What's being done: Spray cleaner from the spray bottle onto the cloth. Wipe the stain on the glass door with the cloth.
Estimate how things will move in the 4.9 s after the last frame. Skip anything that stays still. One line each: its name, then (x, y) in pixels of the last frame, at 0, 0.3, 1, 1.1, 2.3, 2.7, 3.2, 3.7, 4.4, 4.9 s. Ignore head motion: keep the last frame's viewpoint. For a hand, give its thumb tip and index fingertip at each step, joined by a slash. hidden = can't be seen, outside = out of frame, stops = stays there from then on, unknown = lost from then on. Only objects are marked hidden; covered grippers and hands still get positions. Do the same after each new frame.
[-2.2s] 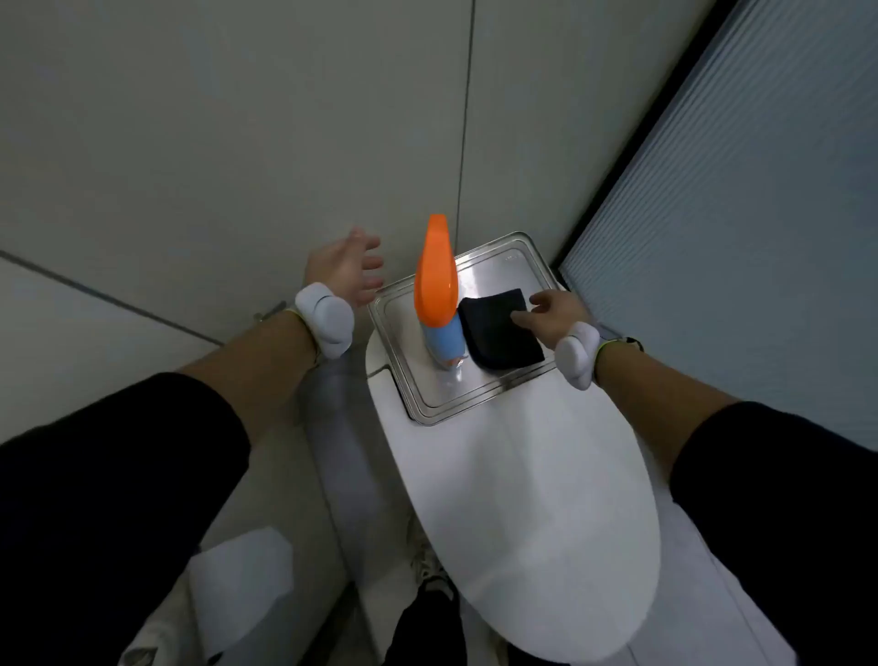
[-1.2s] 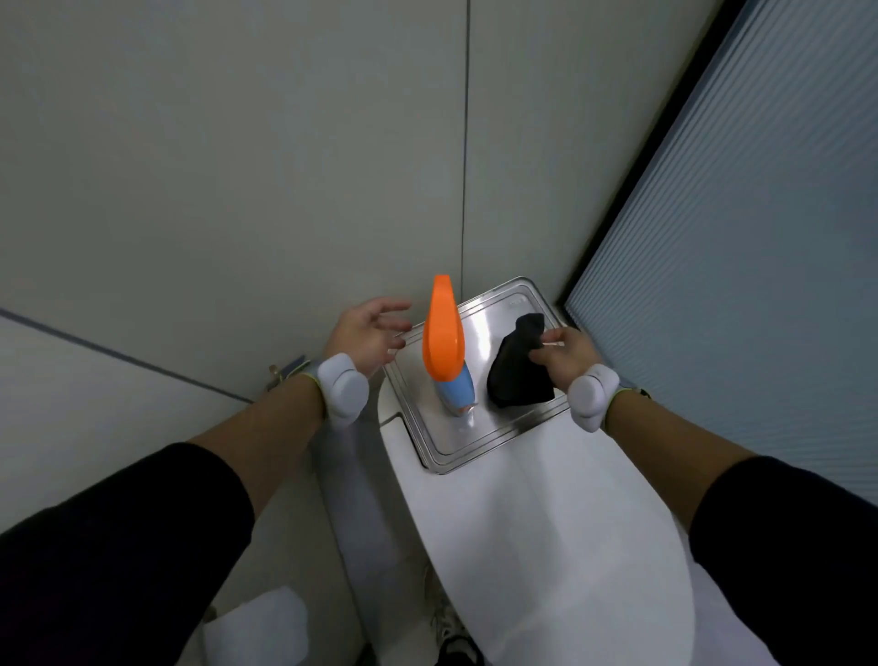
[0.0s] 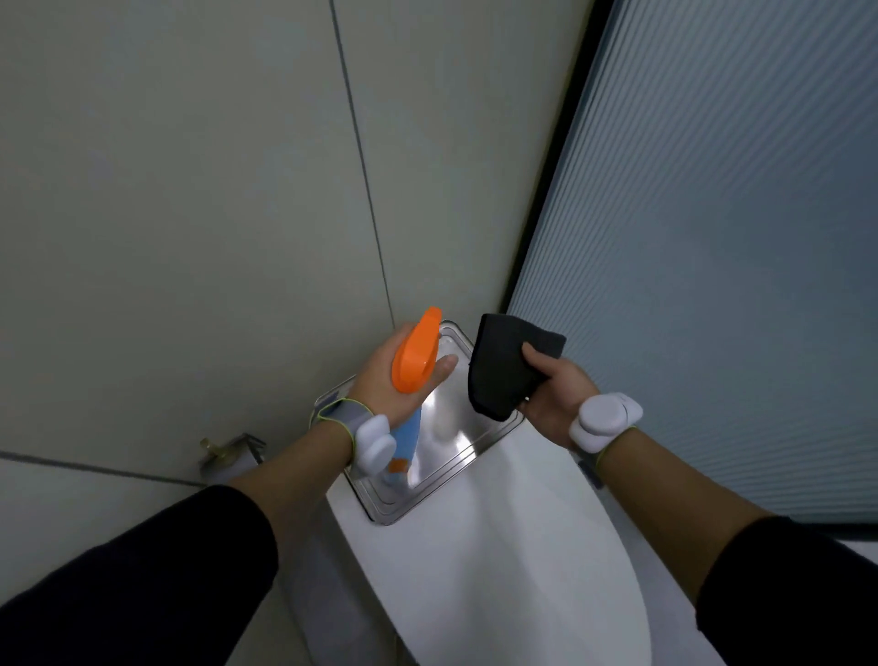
blue spray bottle with orange trigger head: (410, 380) (455, 396) (480, 394) (479, 394) (426, 381) (414, 388) (404, 397) (406, 399) (406, 399) hidden
black cloth: (505, 363) (543, 359) (562, 368) (564, 368) (564, 371) (544, 378) (563, 360) (576, 358) (868, 165) hidden
left hand: (455, 358)/(444, 324) (502, 402)/(512, 376) (516, 410)/(522, 397) (517, 413)/(532, 397) (464, 380)/(449, 326) (454, 394)/(425, 323) (423, 421)/(402, 328) (400, 434)/(386, 341) (435, 107)/(461, 84) unknown
right hand: (518, 348)/(507, 339) (559, 341)/(538, 337) (603, 343)/(559, 343) (604, 343)/(560, 342) (610, 345)/(564, 344) (589, 350)/(545, 347) (591, 328)/(557, 325) (599, 329)/(570, 320) outside/(825, 130) unknown

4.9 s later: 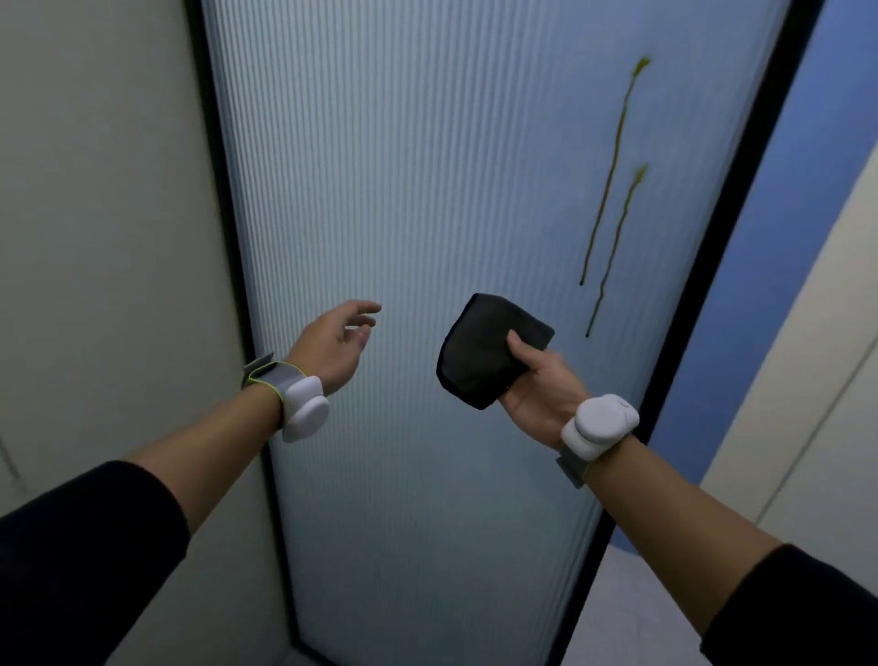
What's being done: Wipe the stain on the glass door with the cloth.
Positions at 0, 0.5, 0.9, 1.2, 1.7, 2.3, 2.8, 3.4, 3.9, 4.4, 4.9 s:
black cloth: (486, 347) (718, 117) (655, 29) (620, 79) (632, 53) (629, 89) (623, 73) (642, 147) (650, 161) (652, 196) (643, 211)
left hand: (366, 326)/(380, 307) (510, 161)/(517, 137) (556, 151)/(538, 64) (542, 225)/(532, 76) (543, 231)/(530, 82) (551, 256)/(535, 114) (550, 264)/(530, 124) (534, 291)/(522, 155) (534, 291)/(517, 161) (535, 292)/(515, 167) (535, 291)/(515, 170)
right hand: (508, 333)/(490, 323) (765, 91)/(736, 79) (646, 73)/(646, 8) (607, 130)/(609, 66) (601, 109)/(620, 41) (600, 137)/(608, 80) (594, 136)/(595, 69) (614, 200)/(616, 137) (628, 208)/(629, 156) (636, 239)/(635, 186) (631, 253)/(624, 200)

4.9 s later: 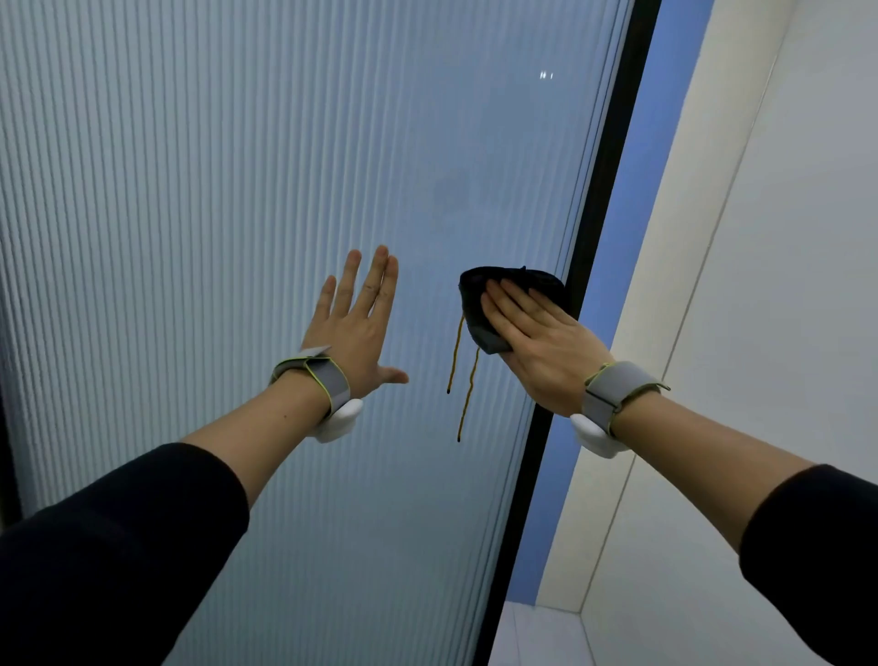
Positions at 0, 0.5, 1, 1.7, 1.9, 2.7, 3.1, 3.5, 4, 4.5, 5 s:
black cloth: (509, 306) (508, 308) (479, 344) (503, 304) (499, 349) (500, 385) (468, 420) (453, 474) (486, 414) (471, 336) (490, 357)
left hand: (412, 379)/(386, 258) (396, 402)/(378, 284) (403, 419)/(381, 298) (407, 428)/(382, 305) (403, 426)/(382, 307) (402, 333)/(402, 320) (426, 423)/(425, 412) (432, 413)/(427, 440) (398, 374)/(419, 411) (425, 428)/(396, 320) (421, 454)/(395, 333)
right hand: (501, 345)/(492, 295) (493, 348)/(487, 297) (477, 388)/(459, 341) (488, 351)/(477, 302) (490, 392)/(475, 344) (501, 327)/(492, 351) (478, 365)/(466, 387) (439, 421)/(445, 447) (485, 393)/(477, 387) (476, 336)/(458, 339) (510, 370)/(480, 382)

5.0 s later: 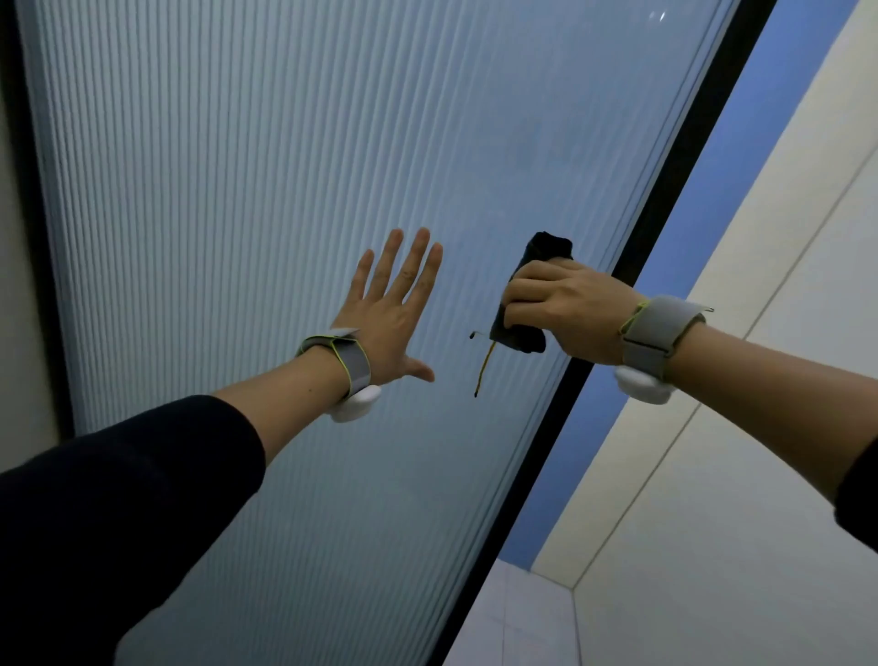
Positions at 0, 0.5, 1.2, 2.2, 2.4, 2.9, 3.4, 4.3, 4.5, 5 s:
black cloth: (531, 291) (543, 309) (492, 308) (495, 300) (475, 371) (464, 376) (473, 351) (497, 359) (465, 384) (488, 360)
left hand: (436, 386)/(429, 249) (435, 387)/(428, 251) (430, 396)/(424, 262) (419, 416)/(419, 284) (420, 416)/(417, 286) (419, 417)/(415, 292) (414, 434)/(415, 310) (391, 461)/(400, 344) (395, 461)/(394, 346) (393, 462)/(389, 348)
right hand: (551, 310)/(513, 317) (557, 326)/(525, 332) (487, 330)/(465, 331) (519, 309)/(489, 293) (497, 383)/(470, 362) (493, 380)/(463, 364) (495, 362)/(468, 338) (498, 372)/(461, 348) (471, 401)/(433, 372) (487, 361)/(463, 347)

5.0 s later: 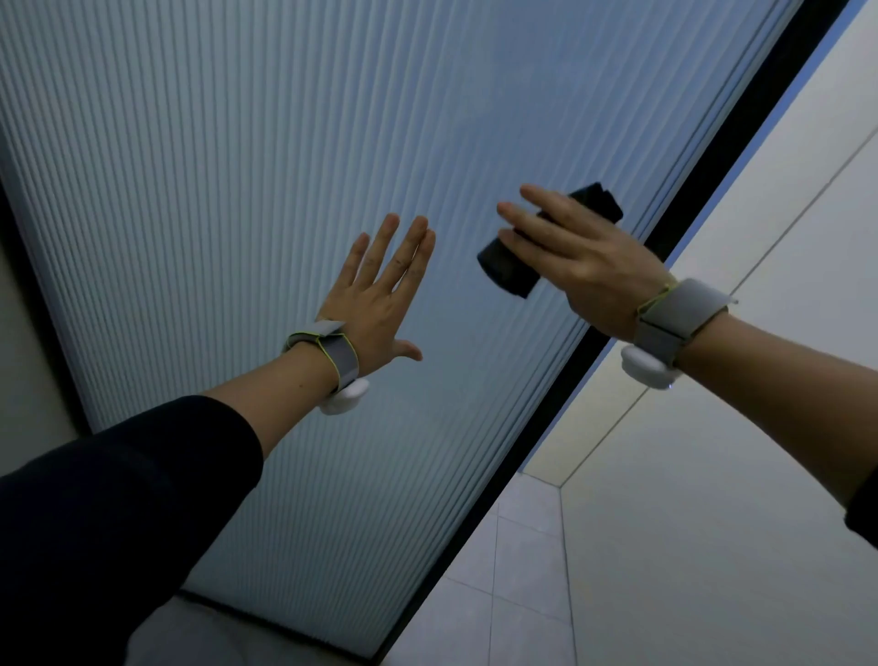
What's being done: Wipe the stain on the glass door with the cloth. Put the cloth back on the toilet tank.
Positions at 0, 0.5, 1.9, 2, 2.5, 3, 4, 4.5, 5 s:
black cloth: (547, 240) (440, 339) (553, 207) (553, 200) (486, 388) (452, 460) (242, 485) (122, 596) outside
left hand: (421, 363)/(419, 232) (404, 384)/(387, 261) (467, 395)/(435, 277) (467, 397)/(436, 279) (428, 429)/(429, 329) (411, 455)/(415, 368) (228, 436)/(238, 445) (63, 604)/(56, 597) outside
right hand: (551, 239)/(514, 227) (443, 347)/(428, 342) (580, 215)/(546, 197) (581, 205)/(548, 181) (506, 392)/(475, 376) (467, 465)/(439, 453) (229, 465)/(232, 451) (136, 522)/(128, 533) (102, 662)/(91, 615)

